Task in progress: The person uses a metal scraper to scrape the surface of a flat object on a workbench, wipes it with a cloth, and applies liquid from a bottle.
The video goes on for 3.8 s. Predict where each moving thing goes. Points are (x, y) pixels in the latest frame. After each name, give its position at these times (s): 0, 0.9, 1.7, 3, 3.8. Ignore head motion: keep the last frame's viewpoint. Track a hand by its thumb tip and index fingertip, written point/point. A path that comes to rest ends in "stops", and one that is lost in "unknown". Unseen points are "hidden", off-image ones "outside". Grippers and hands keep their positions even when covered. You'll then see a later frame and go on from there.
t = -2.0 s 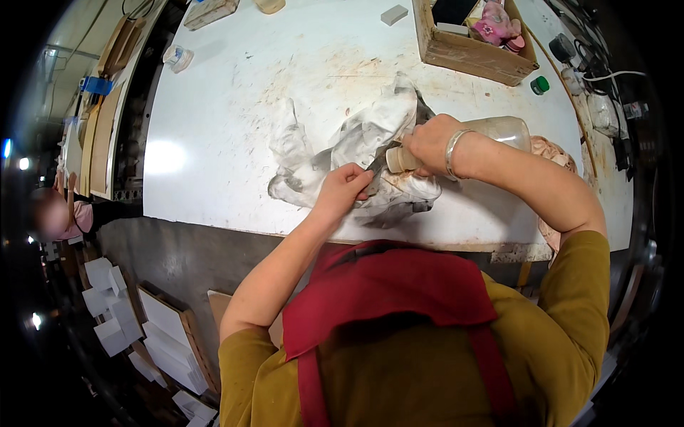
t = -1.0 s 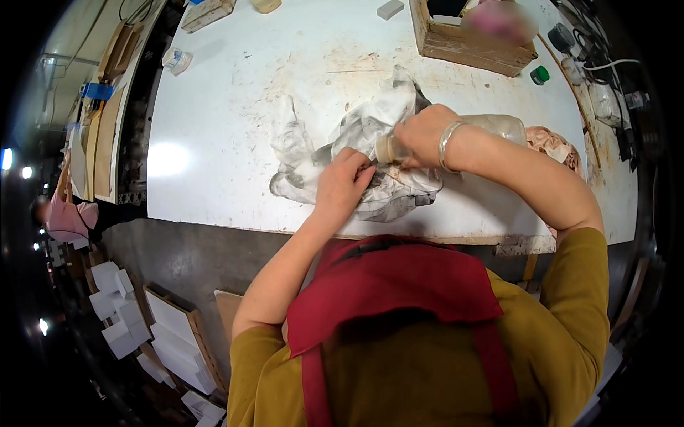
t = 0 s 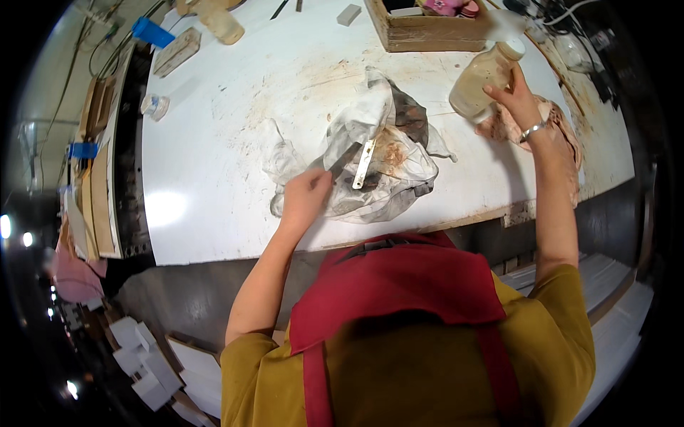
dark flat strip: (343, 161) (372, 137) (349, 150) (356, 192) (349, 173)
stained white cloth: (361, 155) (342, 152) (359, 157) stops
left hand: (328, 176)/(329, 184) (365, 165)/(365, 175) (343, 180)/(337, 195) (350, 199)/(342, 201) (325, 173)/(325, 187)
right hand: (492, 79)/(500, 62) (402, 154)/(390, 146) (408, 166)/(395, 157) (360, 195)/(362, 197) (402, 171)/(404, 168)

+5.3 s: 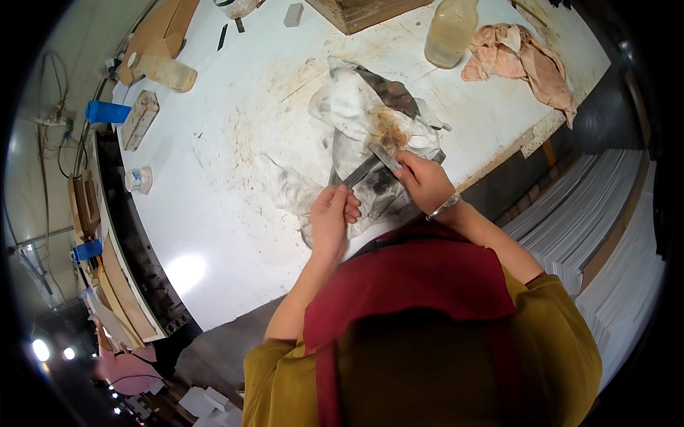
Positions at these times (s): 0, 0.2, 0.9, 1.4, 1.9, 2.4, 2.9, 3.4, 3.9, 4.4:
silver metal scraper blade: (388, 160) (392, 166) (391, 173) (389, 178) (396, 176) (377, 195) (381, 186) (406, 158) (398, 171) (395, 169)
left hand: (342, 186)/(351, 194) (350, 188)/(356, 197) (354, 190)/(363, 200) (355, 193)/(364, 203) (351, 190)/(362, 201) (350, 189)/(359, 204) (351, 188)/(360, 204) (347, 190)/(344, 187) (349, 196)/(345, 195) (361, 190)/(365, 201)
right hand: (400, 173)/(398, 163) (401, 175)/(393, 157) (399, 191)/(388, 170) (399, 193)/(389, 172) (408, 190)/(397, 169) (395, 203)/(381, 186) (399, 191)/(387, 172) (414, 177)/(406, 157) (407, 183)/(398, 163) (403, 183)/(394, 162)

